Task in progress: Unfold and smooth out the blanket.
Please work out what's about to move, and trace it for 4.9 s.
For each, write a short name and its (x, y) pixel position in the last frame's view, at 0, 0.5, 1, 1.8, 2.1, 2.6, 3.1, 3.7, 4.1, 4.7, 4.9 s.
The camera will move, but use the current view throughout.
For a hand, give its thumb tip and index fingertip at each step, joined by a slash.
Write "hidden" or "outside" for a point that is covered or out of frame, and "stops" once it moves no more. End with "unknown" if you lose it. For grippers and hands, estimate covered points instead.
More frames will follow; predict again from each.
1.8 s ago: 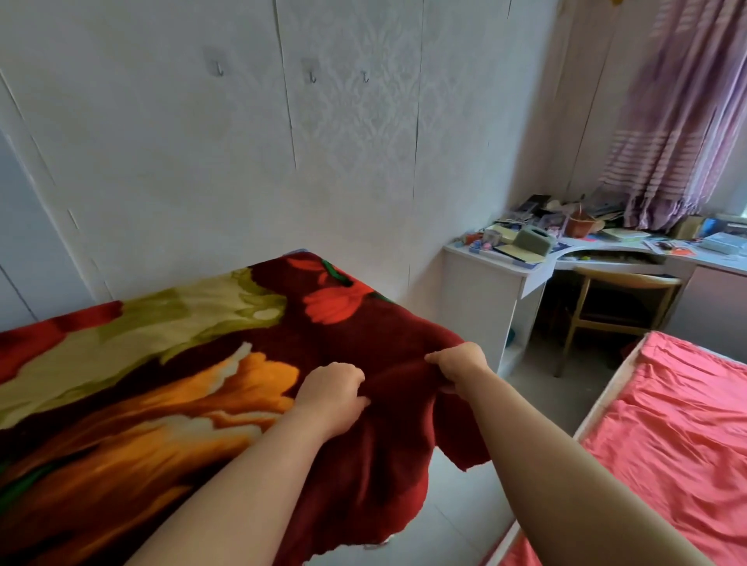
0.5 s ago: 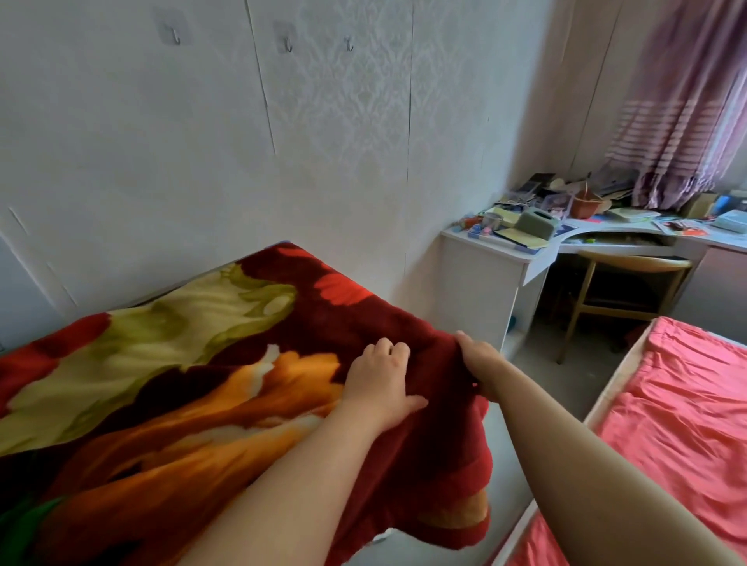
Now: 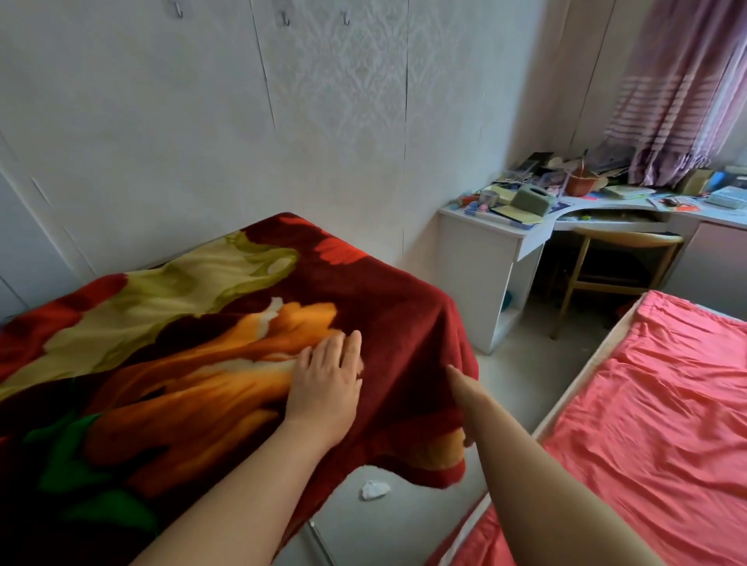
red and cream floral blanket: (216, 379) (210, 391) (203, 403) (228, 323) (224, 303) (225, 331) (203, 335) (181, 254) (206, 274) (178, 299) (149, 322)
left hand: (363, 371)/(354, 323) (376, 401)/(348, 329) (366, 405)/(349, 337) (206, 195)/(212, 179) (198, 229)/(204, 211) (265, 306)/(238, 242) (190, 260)/(216, 222) (123, 169)/(141, 132) (158, 230)/(168, 201) (149, 251)/(136, 216) (112, 270)/(92, 227)
right hand: (446, 363)/(455, 386) (420, 379)/(424, 407) (452, 313)/(449, 304) (347, 180)/(344, 174) (314, 186)/(313, 198) (328, 232)/(334, 257) (335, 223)/(338, 210) (270, 152)/(277, 144) (260, 201)/(268, 186) (253, 212)/(256, 197) (232, 219)/(235, 203)

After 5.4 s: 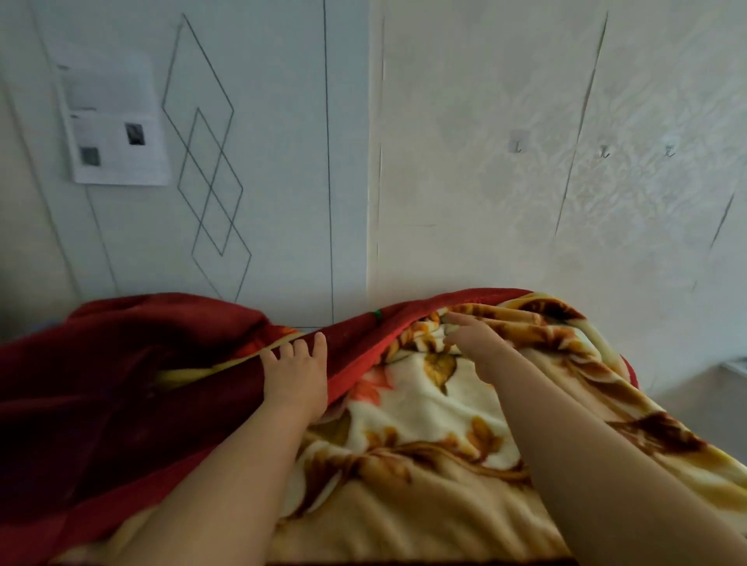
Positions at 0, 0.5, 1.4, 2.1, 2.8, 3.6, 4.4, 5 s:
red and cream floral blanket: (350, 426) (229, 466) (147, 473) (130, 470) (37, 458) outside outside outside
left hand: (325, 380)/(317, 324) (145, 434)/(140, 364) (13, 486)/outside outside outside outside outside outside
right hand: (451, 343)/(444, 317) (300, 360)/(296, 330) (169, 404)/(172, 370) (97, 426)/(90, 408) (14, 362)/(96, 343) outside/(47, 333) (7, 339)/(84, 327) outside

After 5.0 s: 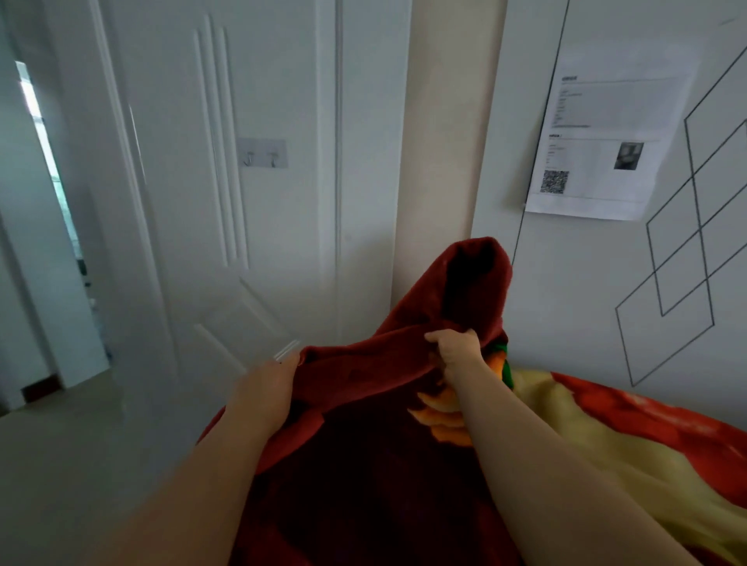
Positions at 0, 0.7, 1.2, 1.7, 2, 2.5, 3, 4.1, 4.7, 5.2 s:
red and cream floral blanket: (449, 449) (403, 473) (452, 500) outside outside outside outside (604, 477) (595, 490) (606, 497)
left hand: (302, 384)/(305, 343) (289, 427)/(292, 431) (345, 452)/(346, 428) (406, 527)/(399, 471) outside/(455, 557) outside outside/(436, 519) (444, 290)/(452, 286) (475, 400)/(450, 353) (441, 388)/(448, 351)
right hand: (427, 338)/(463, 328) (364, 378)/(366, 357) (403, 389)/(396, 371) (502, 454)/(484, 427) outside/(598, 537) outside outside (631, 351)/(635, 338) (552, 433)/(577, 392) (558, 459)/(564, 403)

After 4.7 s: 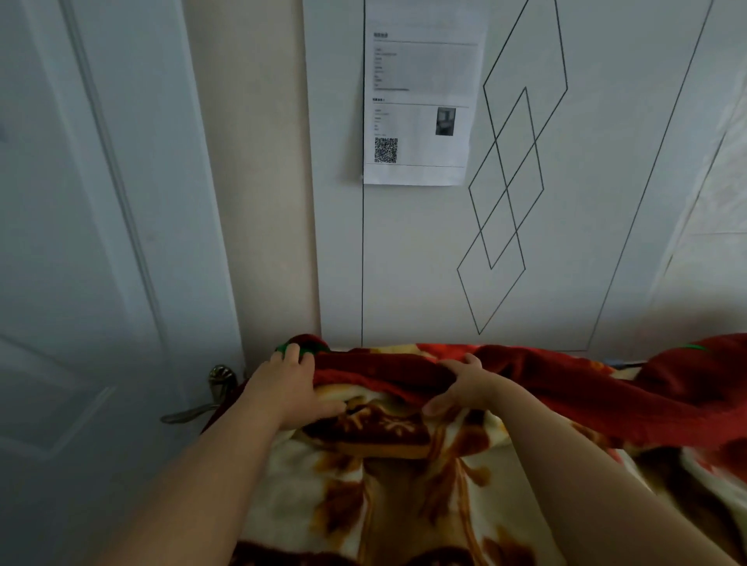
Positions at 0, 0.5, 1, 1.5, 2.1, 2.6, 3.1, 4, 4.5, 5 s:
red and cream floral blanket: (467, 455) (476, 455) (467, 438) (437, 380) (440, 418) (468, 473) outside outside outside outside
left hand: (344, 405)/(311, 356) (306, 400)/(309, 354) (305, 354)/(310, 342) (318, 282)/(326, 263) (316, 351)/(311, 315) (299, 418)/(294, 384) outside/(214, 558) outside outside outside
right hand: (423, 411)/(439, 359) (433, 433)/(429, 373) (433, 376)/(435, 343) (444, 297)/(440, 278) (432, 345)/(431, 314) (421, 431)/(449, 390) outside/(449, 526) outside outside outside

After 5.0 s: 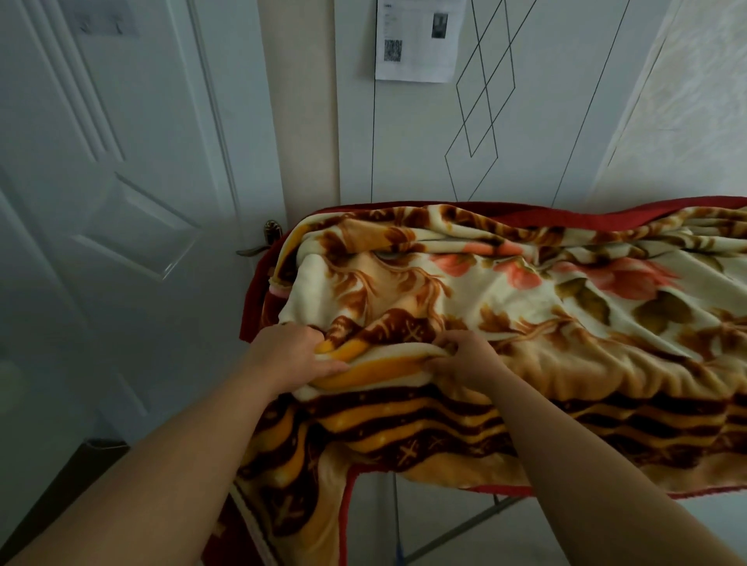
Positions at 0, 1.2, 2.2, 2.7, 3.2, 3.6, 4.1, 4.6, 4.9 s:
red and cream floral blanket: (496, 344) (511, 356) (477, 302) (443, 288) (424, 276) (420, 263) (409, 229) (406, 250) (397, 256)
left hand: (350, 362)/(314, 361) (300, 352)/(319, 327) (333, 240)/(334, 235) (308, 236)/(314, 220) (302, 239)/(308, 223) (304, 215)/(306, 213) (328, 157)/(330, 150) (342, 194)/(325, 186) (331, 228)/(327, 219)
right hand: (424, 361)/(427, 353) (444, 362)/(442, 330) (451, 245)/(451, 218) (426, 232)/(425, 206) (421, 238)/(416, 221) (430, 211)/(427, 212) (445, 165)/(441, 155) (399, 206)/(404, 191) (377, 231)/(374, 229)

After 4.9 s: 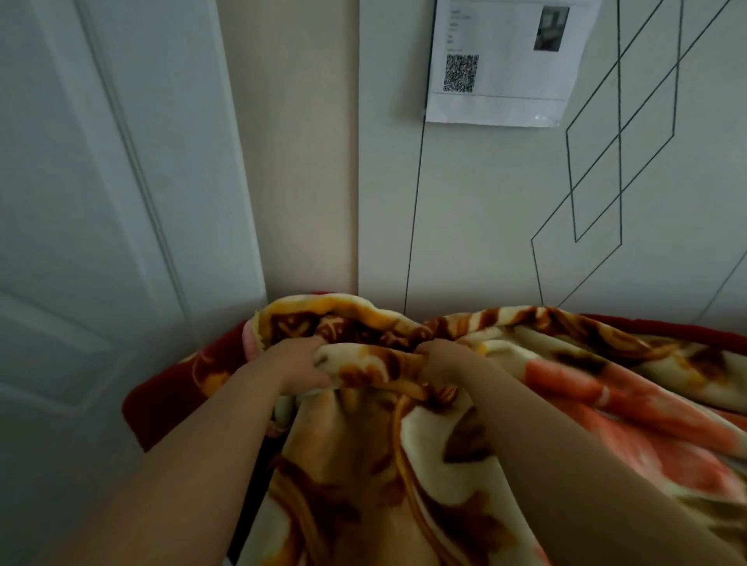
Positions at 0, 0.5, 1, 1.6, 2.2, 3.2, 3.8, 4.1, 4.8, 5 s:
red and cream floral blanket: (455, 438) (464, 422) (448, 418) (446, 408) (448, 422) (521, 506) outside outside outside outside
left hand: (336, 379)/(331, 352) (341, 317)/(339, 309) (347, 324)/(331, 322) (314, 308)/(309, 317) (316, 307)/(308, 325) (334, 443)/(311, 421) outside outside outside outside
right hand: (418, 377)/(411, 364) (450, 305)/(443, 296) (404, 332)/(417, 319) (419, 300)/(414, 288) (409, 325)/(410, 337) (457, 447)/(464, 392) outside/(530, 554) outside outside outside

